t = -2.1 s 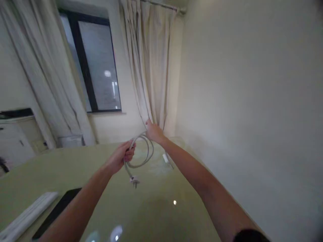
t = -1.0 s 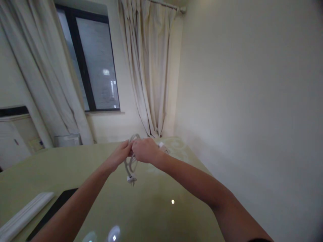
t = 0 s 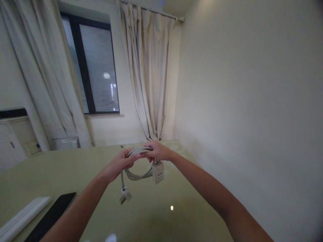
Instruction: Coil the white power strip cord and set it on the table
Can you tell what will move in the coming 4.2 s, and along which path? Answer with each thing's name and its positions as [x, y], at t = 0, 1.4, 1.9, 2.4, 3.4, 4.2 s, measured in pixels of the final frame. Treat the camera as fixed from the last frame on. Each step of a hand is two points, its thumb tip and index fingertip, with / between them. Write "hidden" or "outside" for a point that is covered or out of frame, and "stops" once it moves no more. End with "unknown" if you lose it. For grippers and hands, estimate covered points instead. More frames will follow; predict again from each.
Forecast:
white power strip with cord: [141, 166] [181, 162] [183, 166] stops
left hand: [142, 156]/[140, 157] [134, 190]/[136, 190] [134, 194]/[136, 192] [143, 187]/[138, 197] [144, 203]/[141, 210] [144, 200]/[140, 208]
right hand: [139, 158]/[142, 157] [176, 174]/[176, 170] [142, 197]/[144, 188] [147, 194]/[148, 197] [149, 193]/[157, 201] [160, 180]/[161, 181]

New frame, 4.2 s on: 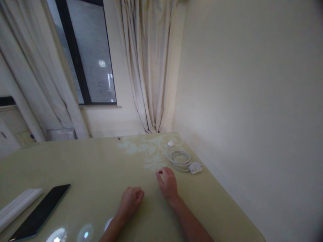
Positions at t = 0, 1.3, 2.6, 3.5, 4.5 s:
white power strip with cord: [182, 159] [153, 152] [152, 149] [152, 148] [151, 151]
left hand: [141, 191]/[137, 199] [127, 175]/[121, 185] [136, 152]/[133, 144] [134, 151]/[130, 143] [138, 151]/[137, 145]
right hand: [158, 172]/[158, 173] [161, 137]/[163, 147] [168, 135]/[167, 145] [168, 135]/[168, 144] [163, 135]/[163, 145]

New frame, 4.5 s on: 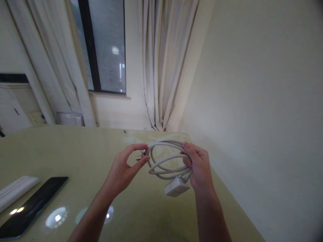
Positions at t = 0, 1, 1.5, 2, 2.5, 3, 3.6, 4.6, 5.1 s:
white power strip with cord: [168, 163] [156, 175] [157, 182] [178, 156] [157, 164] [165, 151] [149, 152] [146, 173] [144, 174]
left hand: [148, 156]/[147, 147] [150, 156]/[150, 162] [137, 147]/[137, 151] [106, 139]/[108, 143] [106, 138]/[108, 141] [96, 142]/[101, 147] [70, 137]/[70, 142] [90, 139]/[94, 139] [91, 138]/[95, 139]
right hand: [184, 142]/[181, 154] [157, 170]/[152, 161] [171, 160]/[166, 156] [196, 146]/[192, 148] [182, 164]/[183, 165] [188, 161]/[186, 162] [195, 141]/[189, 137] [208, 159]/[206, 158] [197, 114]/[192, 124]

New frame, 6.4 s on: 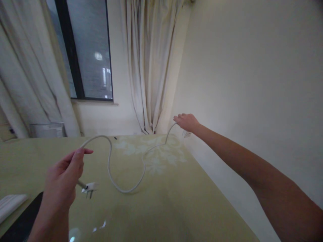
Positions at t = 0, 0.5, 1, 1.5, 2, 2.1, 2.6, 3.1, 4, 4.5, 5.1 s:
white power strip with cord: [137, 173] [137, 182] [136, 167] [135, 153] [138, 165] [139, 172] [135, 167] [133, 170] [154, 146] [152, 148] [146, 168]
left hand: [85, 149]/[91, 151] [96, 126]/[101, 128] [103, 121]/[108, 125] [142, 125]/[140, 126] [151, 127]/[153, 125] [157, 140]/[156, 125] [146, 141]/[153, 132] [145, 138]/[146, 138] [93, 133]/[85, 141] [106, 125]/[105, 133] [150, 154]/[148, 154]
right hand: [175, 120]/[176, 120] [183, 116]/[184, 117] [180, 106]/[179, 103] [143, 130]/[142, 132] [146, 129]/[147, 133] [146, 129]/[150, 135] [144, 143]/[149, 138] [153, 138]/[159, 141] [191, 132]/[196, 139] [183, 126]/[182, 131] [149, 141]/[148, 141]

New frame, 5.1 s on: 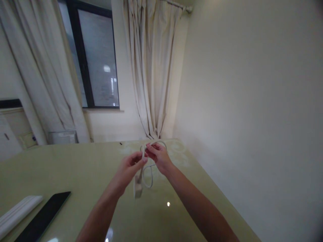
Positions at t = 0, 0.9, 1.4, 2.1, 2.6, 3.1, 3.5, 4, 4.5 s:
white power strip with cord: [145, 171] [145, 176] [144, 181] [148, 181] [144, 181] [145, 186] [138, 185] [137, 186] [171, 154]
left hand: [149, 158]/[147, 158] [135, 166]/[144, 153] [136, 159]/[142, 157] [140, 154]/[142, 159] [138, 156]/[142, 157] [136, 156]/[144, 160] [131, 158]/[136, 161] [135, 157]/[137, 154] [123, 160]/[121, 158]
right hand: [148, 146]/[148, 146] [142, 166]/[143, 157] [152, 154]/[153, 156] [152, 150]/[151, 156] [148, 166]/[148, 153] [142, 167]/[143, 170] [148, 169]/[143, 168] [159, 171]/[159, 171] [189, 143]/[189, 145]

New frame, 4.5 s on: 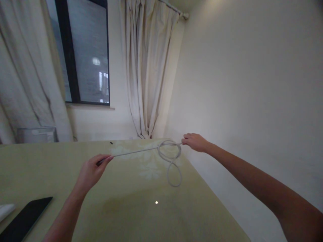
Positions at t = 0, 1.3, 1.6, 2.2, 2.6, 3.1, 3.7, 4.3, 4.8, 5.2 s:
white power strip with cord: [167, 155] [145, 174] [144, 169] [141, 170] [141, 177] [144, 175] [146, 172] [131, 179] [139, 160] [133, 175]
left hand: [118, 160]/[115, 159] [109, 153]/[112, 152] [125, 155]/[123, 153] [146, 161]/[144, 162] [154, 174]/[153, 166] [151, 170]/[148, 167] [141, 167]/[142, 157] [100, 148]/[103, 155] [105, 149]/[106, 153] [120, 159]/[118, 167]
right hand: [183, 144]/[183, 145] [164, 162]/[161, 163] [162, 165]/[157, 167] [151, 167]/[148, 165] [152, 165]/[152, 170] [152, 165]/[151, 166] [147, 168]/[153, 175] [163, 165]/[160, 168] [175, 154]/[174, 158] [159, 155]/[157, 156]

